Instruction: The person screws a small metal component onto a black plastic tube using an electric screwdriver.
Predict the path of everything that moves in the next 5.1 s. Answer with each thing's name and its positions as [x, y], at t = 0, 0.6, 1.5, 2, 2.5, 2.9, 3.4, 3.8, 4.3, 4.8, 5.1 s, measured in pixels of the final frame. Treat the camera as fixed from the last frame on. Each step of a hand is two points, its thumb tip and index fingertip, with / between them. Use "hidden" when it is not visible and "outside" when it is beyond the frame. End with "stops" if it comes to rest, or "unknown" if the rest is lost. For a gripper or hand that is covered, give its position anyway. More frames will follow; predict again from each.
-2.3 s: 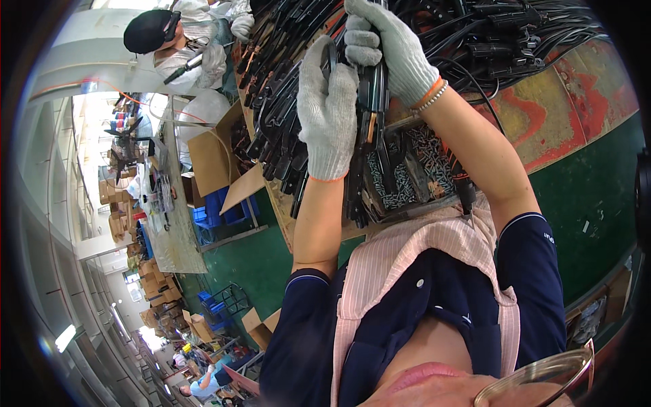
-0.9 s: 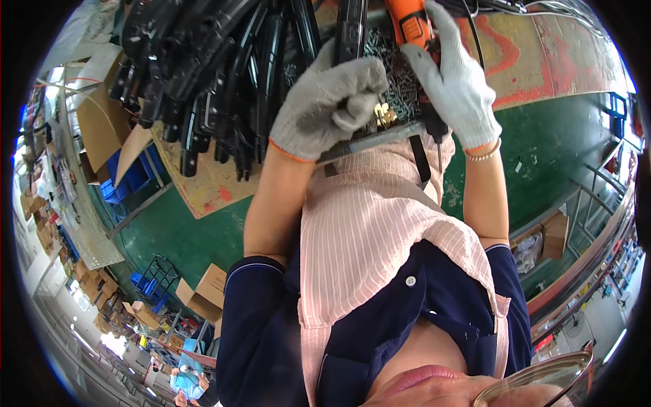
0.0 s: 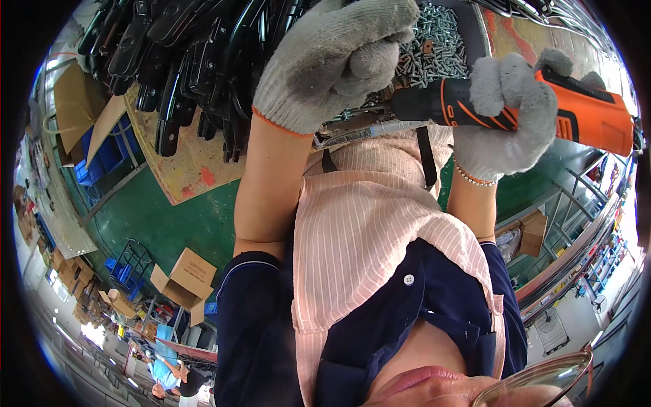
orange and black electric screwdriver: [519, 108] [505, 103] [549, 126] [558, 137] [585, 146] [580, 139] [583, 137] [574, 126] [572, 132] [573, 176] [580, 155]
black plastic tube handle with cable: [378, 6] [371, 10] [393, 7] [399, 6] outside outside outside outside outside [414, 2] [417, 2]
left hand: [403, 1]/[410, 6] [421, 17]/outside outside/[410, 0] outside outside/[407, 6] outside/[408, 8] outside/[407, 8] outside/[408, 11] outside/[408, 13] outside/[418, 31] outside/[411, 24]
right hand: [547, 107]/[533, 92] [507, 99]/[511, 43] [599, 142]/[616, 108] [609, 154]/[629, 134] unknown

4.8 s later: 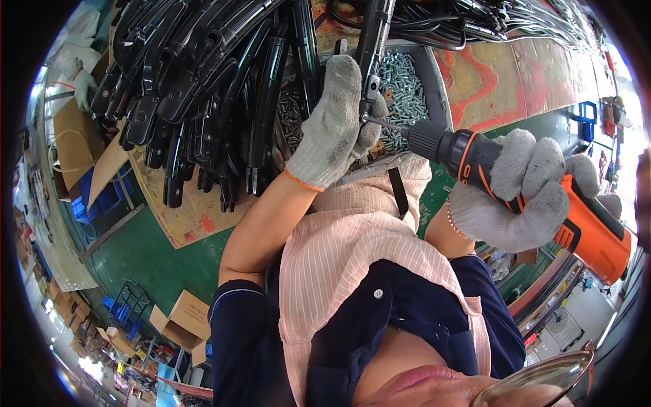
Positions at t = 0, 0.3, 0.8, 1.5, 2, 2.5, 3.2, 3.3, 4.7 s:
orange and black electric screwdriver: [524, 188] [527, 167] [551, 168] [535, 147] [558, 157] [563, 155] [564, 150] [560, 146] [555, 149]
black plastic tube handle with cable: [371, 56] [374, 55] [360, 47] [365, 49] [378, 48] [388, 46] [386, 56] [380, 59] outside
left hand: [336, 55]/[379, 80] [334, 54]/[373, 73] [378, 75]/[368, 60] [381, 94]/[377, 67] [403, 115]/[376, 68] [407, 117]/[379, 66] [404, 124]/[375, 73] [401, 124]/[373, 75] [219, 7]/outside
right hand: [553, 194]/[607, 171] [551, 171]/[613, 174] [583, 180]/[593, 164] [529, 130]/[546, 118] [581, 155]/[594, 150] [591, 172]/[615, 166] [565, 161]/[612, 145] [562, 154]/[611, 139] [546, 124]/[554, 98]

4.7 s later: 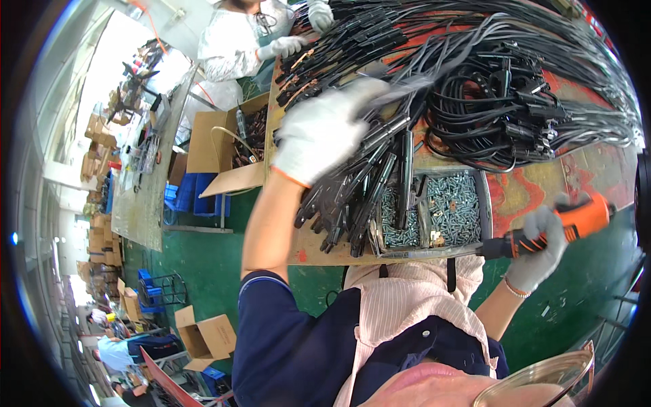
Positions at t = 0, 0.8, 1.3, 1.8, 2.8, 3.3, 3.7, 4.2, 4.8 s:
orange and black electric screwdriver: [549, 230] [475, 192] stops
black plastic tube handle with cable: [405, 178] [405, 178] [405, 178] [405, 178] [405, 178] [434, 157] [433, 160] [388, 193] [413, 163]
left hand: [370, 126]/[379, 87] [323, 74]/[316, 72] [332, 84]/[323, 84] [333, 83]/[309, 92] [334, 96]/[315, 75] [436, 227]/[442, 201] [438, 222]/[435, 205] [417, 206]/[404, 181] [342, 143]/[350, 103]
right hand: [555, 218]/[568, 197] [469, 203]/[496, 166] [471, 205]/[497, 169] [470, 204]/[496, 167] [465, 207]/[487, 173] [481, 205]/[491, 183] [481, 203]/[490, 184] [478, 203]/[488, 185] [485, 210]/[494, 191]

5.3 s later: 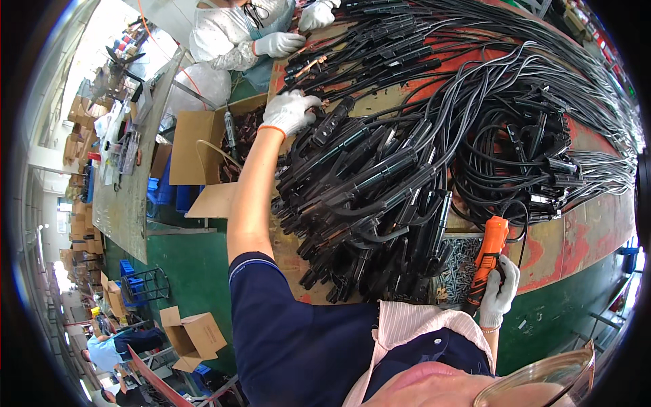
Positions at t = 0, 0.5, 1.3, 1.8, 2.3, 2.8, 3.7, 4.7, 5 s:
orange and black electric screwdriver: [487, 259] [487, 259] [487, 259] [487, 259] [487, 259] [487, 259] [487, 259] [533, 294] [504, 306]
black plastic tube handle with cable: [341, 94] [332, 91] [474, 43] [399, 108] [467, 147] [482, 183] [476, 200] hidden hidden
left hand: [313, 115]/[320, 105] [314, 103]/[316, 97] [501, 71]/[493, 39] [417, 139]/[399, 114] [493, 187]/[478, 144] [497, 192]/[482, 182] [500, 218]/[486, 194] [473, 203]/[459, 219] [475, 206]/[463, 207]
right hand: [497, 272]/[504, 259] [495, 272]/[502, 258] [492, 84]/[508, 53] [434, 135]/[428, 103] [471, 193]/[472, 152] [515, 137]/[502, 131] [534, 143]/[520, 148] [560, 290]/[566, 260] [508, 298]/[524, 274]

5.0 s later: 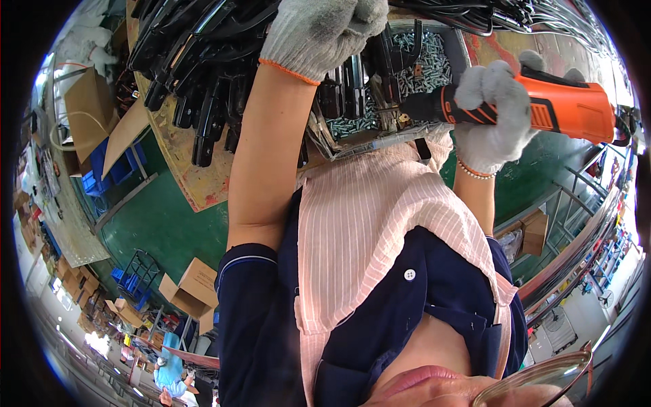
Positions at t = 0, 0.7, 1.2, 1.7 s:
orange and black electric screwdriver: [514, 104] [500, 100] [503, 98] [543, 90]
right hand: [514, 92]/[525, 56] [489, 79]/[507, 47] [500, 87]/[514, 52] [592, 90]/[591, 68]

